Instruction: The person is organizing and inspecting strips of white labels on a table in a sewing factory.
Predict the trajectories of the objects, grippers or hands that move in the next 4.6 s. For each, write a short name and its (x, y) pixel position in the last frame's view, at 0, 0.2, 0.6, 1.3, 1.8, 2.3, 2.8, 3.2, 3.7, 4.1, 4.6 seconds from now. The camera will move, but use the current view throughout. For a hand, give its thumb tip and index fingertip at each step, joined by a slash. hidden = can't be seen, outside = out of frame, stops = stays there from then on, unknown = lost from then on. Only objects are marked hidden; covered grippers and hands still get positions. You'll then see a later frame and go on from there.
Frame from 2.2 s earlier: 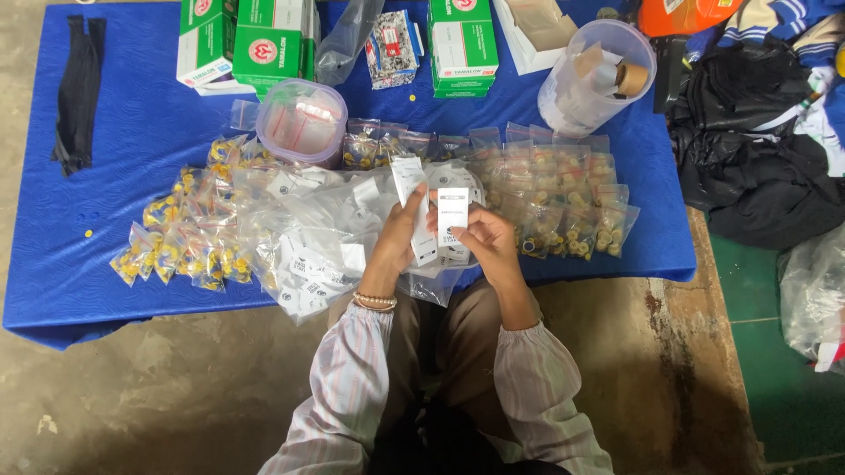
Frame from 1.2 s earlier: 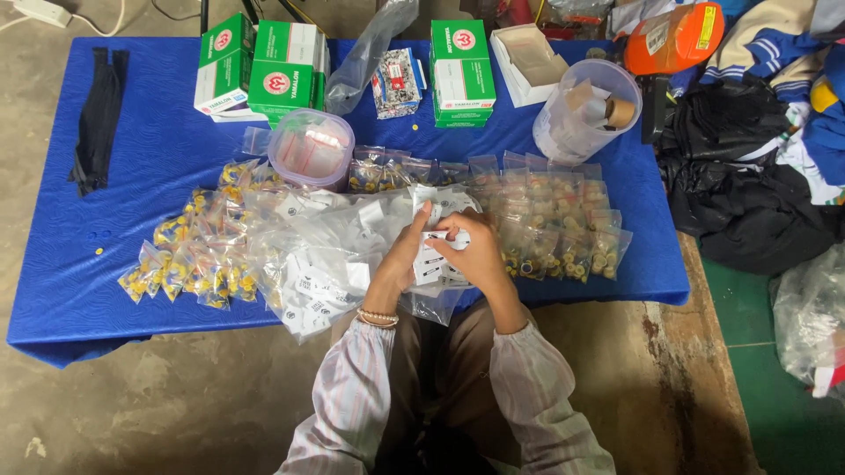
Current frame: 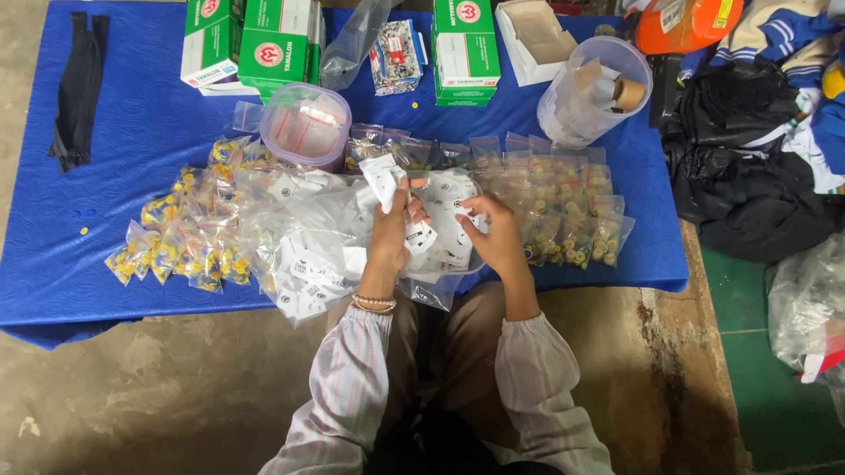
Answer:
stack of white printed labels: (399, 202) (400, 199) (397, 202) (429, 221) (431, 220) (431, 218) (406, 209) (404, 210) (405, 209) (404, 209) (417, 214)
single white printed label: hidden hidden (448, 227) (478, 219) (460, 233) (464, 223) hidden hidden hidden hidden hidden
left hand: (405, 180)/(425, 184) (387, 172)/(428, 184) (383, 174)/(424, 186) (458, 226)/(446, 226) (441, 208)/(441, 219) (458, 204)/(455, 220) (412, 184)/(428, 202) (409, 182)/(426, 203) (411, 183)/(428, 202) (411, 182)/(428, 203) (434, 194)/(448, 207)
right hand: (456, 218)/(460, 205) (434, 231)/(436, 216) (438, 231)/(440, 225) (486, 217)/(492, 219) (457, 234)/(471, 219) (438, 222)/(456, 191) (457, 242)/(451, 227) (433, 251)/(460, 250) (454, 220)/(471, 245) (458, 222)/(461, 229) (455, 235)/(458, 228)

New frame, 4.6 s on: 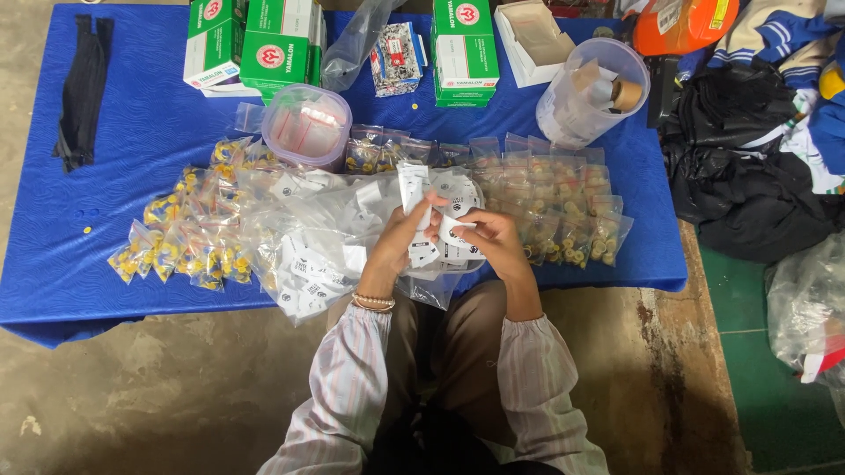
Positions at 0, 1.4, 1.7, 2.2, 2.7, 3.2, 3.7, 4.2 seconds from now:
stack of white printed labels: (417, 211) (404, 205) (413, 214) (428, 217) (431, 220) (415, 198) (403, 207) (402, 204)
single white printed label: hidden (459, 248) (490, 230) (457, 221) (470, 220) hidden hidden hidden
left hand: (434, 191)/(448, 204) (408, 181)/(429, 185) (425, 189)/(441, 199) (441, 186)/(438, 205) (458, 208)/(452, 225) (422, 179)/(441, 187) (409, 186)/(424, 180) (407, 184)/(425, 183)
right hand: (454, 233)/(458, 225) (455, 251)/(455, 241) (474, 224)/(464, 230) (437, 225)/(463, 195) (452, 212)/(466, 194) (419, 244)/(428, 229) (457, 222)/(444, 221) (450, 252)/(450, 249)

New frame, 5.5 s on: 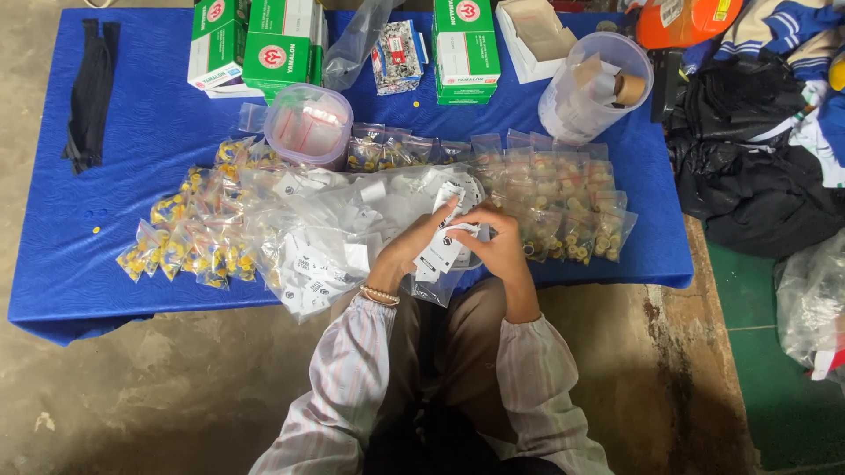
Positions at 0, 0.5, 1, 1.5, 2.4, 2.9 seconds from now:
stack of white printed labels: (437, 230) (422, 214) (406, 210) (403, 207) (405, 200) (401, 195)
single white printed label: (445, 248) (430, 240) hidden hidden hidden hidden
left hand: (447, 198)/(449, 224) (439, 188)/(447, 200) (406, 177)/(421, 181) (400, 179)/(420, 177) (405, 181)/(421, 183) (400, 173)/(422, 171)
right hand: (445, 233)/(450, 221) (416, 278)/(437, 196) (425, 261)/(428, 233) (425, 250)/(420, 246) (426, 241)/(424, 231) (416, 250)/(424, 234)

